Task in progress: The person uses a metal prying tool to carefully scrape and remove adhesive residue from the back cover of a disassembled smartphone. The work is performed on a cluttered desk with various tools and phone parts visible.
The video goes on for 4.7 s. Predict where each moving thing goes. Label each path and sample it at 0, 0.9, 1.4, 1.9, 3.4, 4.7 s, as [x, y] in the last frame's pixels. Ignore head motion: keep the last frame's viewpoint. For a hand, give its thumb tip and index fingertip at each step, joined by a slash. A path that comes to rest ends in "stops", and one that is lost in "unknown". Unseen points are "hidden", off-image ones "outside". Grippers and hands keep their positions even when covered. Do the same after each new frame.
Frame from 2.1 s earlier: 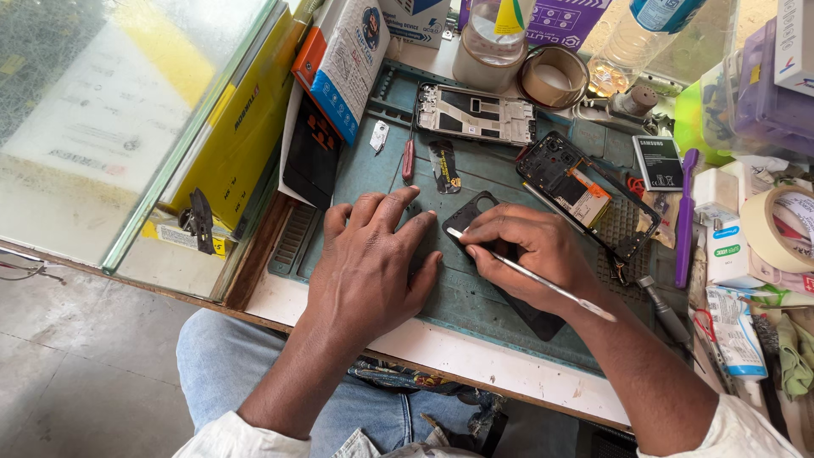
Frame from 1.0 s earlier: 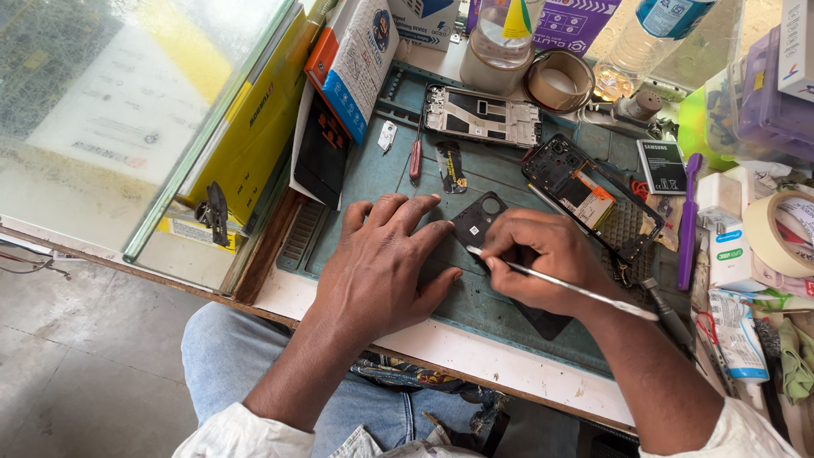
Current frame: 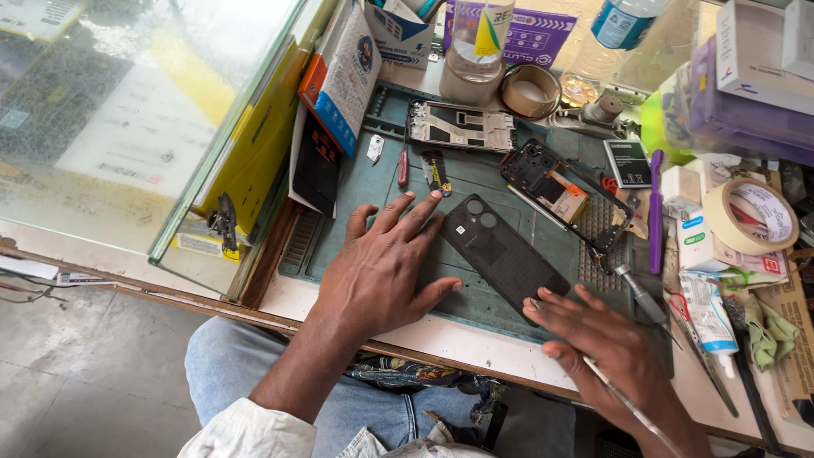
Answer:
metal prying tool: [605, 380] [545, 310] [581, 290] [565, 305] [559, 299] [565, 303]
left hand: [456, 284]/[432, 219] [435, 271]/[435, 222] [436, 275]/[450, 240] [431, 265]/[439, 227] stops
right hand: [548, 349]/[536, 312] [512, 300]/[490, 255] [520, 273]/[511, 255] [504, 289]/[501, 276] [500, 285]/[503, 279] [500, 283]/[503, 278]

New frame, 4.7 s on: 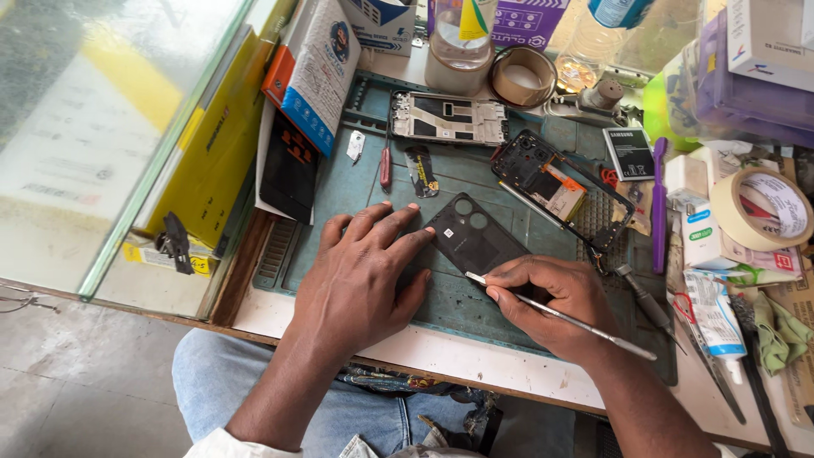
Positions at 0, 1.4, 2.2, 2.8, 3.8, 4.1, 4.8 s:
metal prying tool: [561, 316] [555, 313] [563, 332] [576, 347] [586, 289] [568, 305] [540, 278]
left hand: [417, 278]/[422, 231] [418, 275]/[424, 230] [458, 297]/[462, 290] [426, 257]/[426, 225] [403, 295]/[409, 251] [407, 246]/[442, 212] [401, 307]/[413, 260]
right hand: [491, 293]/[494, 288] [499, 283]/[482, 262] [493, 311]/[491, 301] [525, 319]/[525, 293] [540, 302]/[555, 276] [521, 301]/[538, 283] [518, 266]/[517, 264]

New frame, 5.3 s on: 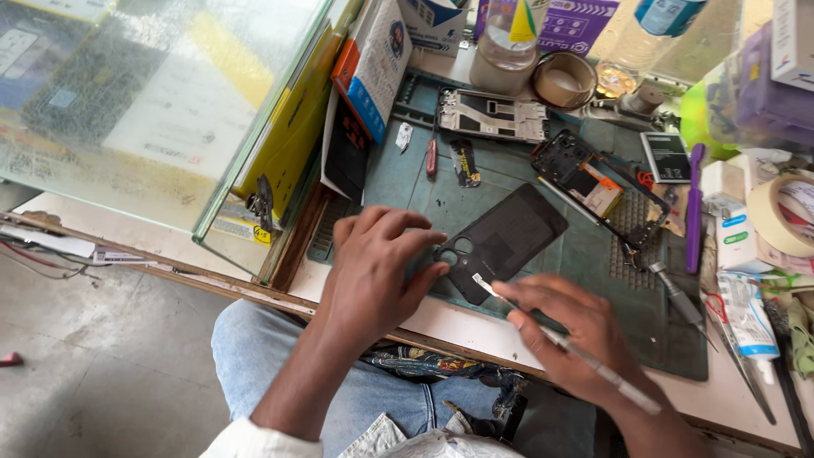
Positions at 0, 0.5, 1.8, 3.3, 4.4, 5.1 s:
metal prying tool: [567, 345] [564, 347] [550, 348] [537, 353] stops
right hand: [520, 321]/[509, 292] [508, 326]/[507, 310] [497, 324]/[495, 307] [486, 322]/[488, 309] [495, 324]/[479, 299] [495, 323]/[481, 295]

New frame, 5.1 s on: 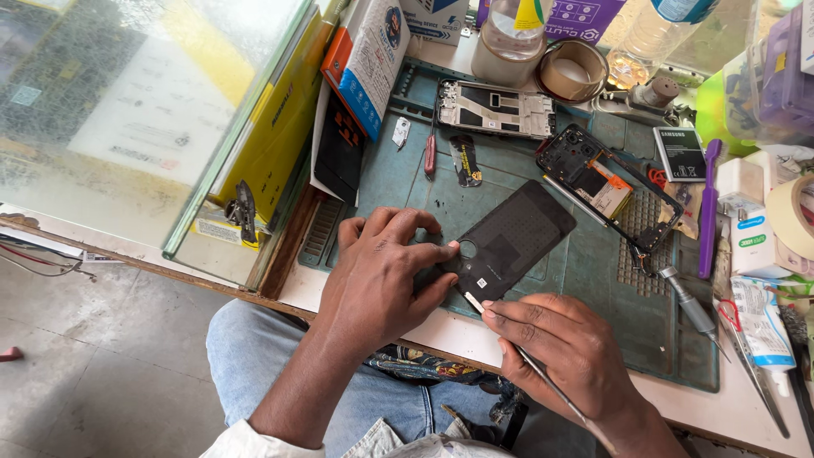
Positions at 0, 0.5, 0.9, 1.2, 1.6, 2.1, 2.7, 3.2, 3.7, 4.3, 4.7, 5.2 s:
metal prying tool: [537, 370] [538, 368] [534, 365] [566, 361] [568, 365] [536, 368] [543, 367] [537, 366] [543, 366] [540, 354] stops
left hand: [448, 281]/[452, 255] [442, 272]/[455, 252] [443, 273]/[452, 253] [459, 280]/[449, 253] [426, 277]/[453, 253] [415, 275]/[447, 260] [409, 273]/[447, 262] [415, 260]/[446, 258] [415, 263]/[445, 259] [427, 270]/[451, 266] stops
right hand: [499, 337]/[484, 308] [503, 340]/[486, 312] [504, 338]/[488, 310] [526, 327]/[514, 301] [524, 327]/[513, 301] [495, 340]/[483, 315] [495, 335]/[484, 313] [492, 336]/[480, 312] [495, 333]/[483, 312] [499, 333]/[485, 308] [495, 329]/[483, 303] [492, 326]/[479, 297]

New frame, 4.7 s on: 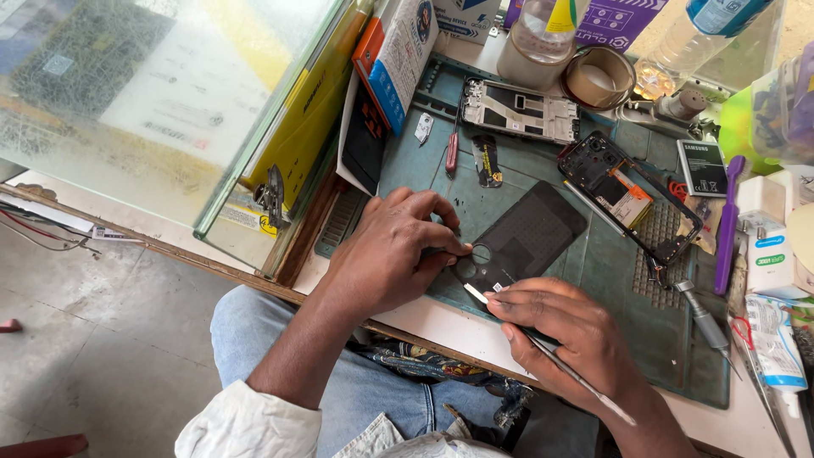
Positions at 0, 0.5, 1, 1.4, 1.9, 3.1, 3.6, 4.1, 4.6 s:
metal prying tool: [549, 355] [552, 353] [547, 351] [542, 352] [537, 361] [588, 361] [598, 342] [582, 348] [578, 345]
black phone back cover: [520, 247] [521, 245] [523, 243] [526, 242] [535, 251] [549, 248] [551, 238] stops
left hand: [445, 263]/[463, 255] [444, 264]/[460, 257] [448, 262]/[465, 256] [448, 261]/[467, 252] [453, 264]/[476, 254] [476, 268]/[493, 263] [488, 261]/[500, 249] [485, 265]/[490, 257] [484, 264]/[491, 255]
right hand: [507, 328]/[497, 301] [505, 325]/[493, 295] [505, 328]/[495, 298] [502, 327]/[494, 297] [504, 335]/[500, 306] [548, 343]/[541, 314] [551, 325]/[542, 303] [535, 328]/[526, 305] [535, 327]/[525, 303]

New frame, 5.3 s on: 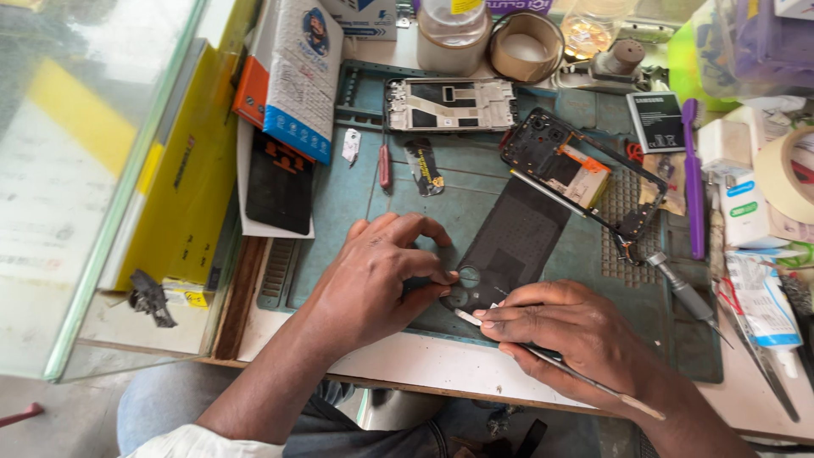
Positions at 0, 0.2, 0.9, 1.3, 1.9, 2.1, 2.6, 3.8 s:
metal prying tool: [560, 365] [570, 366] [559, 364] [580, 359] [568, 371] [568, 370] [636, 332] [536, 305]
black phone back cover: [505, 249] [507, 251] [505, 251] [506, 258] [501, 255] [501, 255] [499, 259] [475, 258]
left hand: [441, 298]/[444, 287] [441, 298]/[444, 287] [437, 300]/[441, 289] [458, 322]/[457, 285] [456, 330]/[456, 316] [454, 329]/[443, 320] [433, 294]/[439, 264] [404, 320]/[448, 306]
right hand: [512, 352]/[492, 328] [511, 351]/[496, 328] [510, 353]/[490, 327] [524, 346]/[510, 318] [508, 361]/[490, 330] [510, 365]/[491, 336] [619, 313]/[570, 275] [492, 308]/[488, 268]

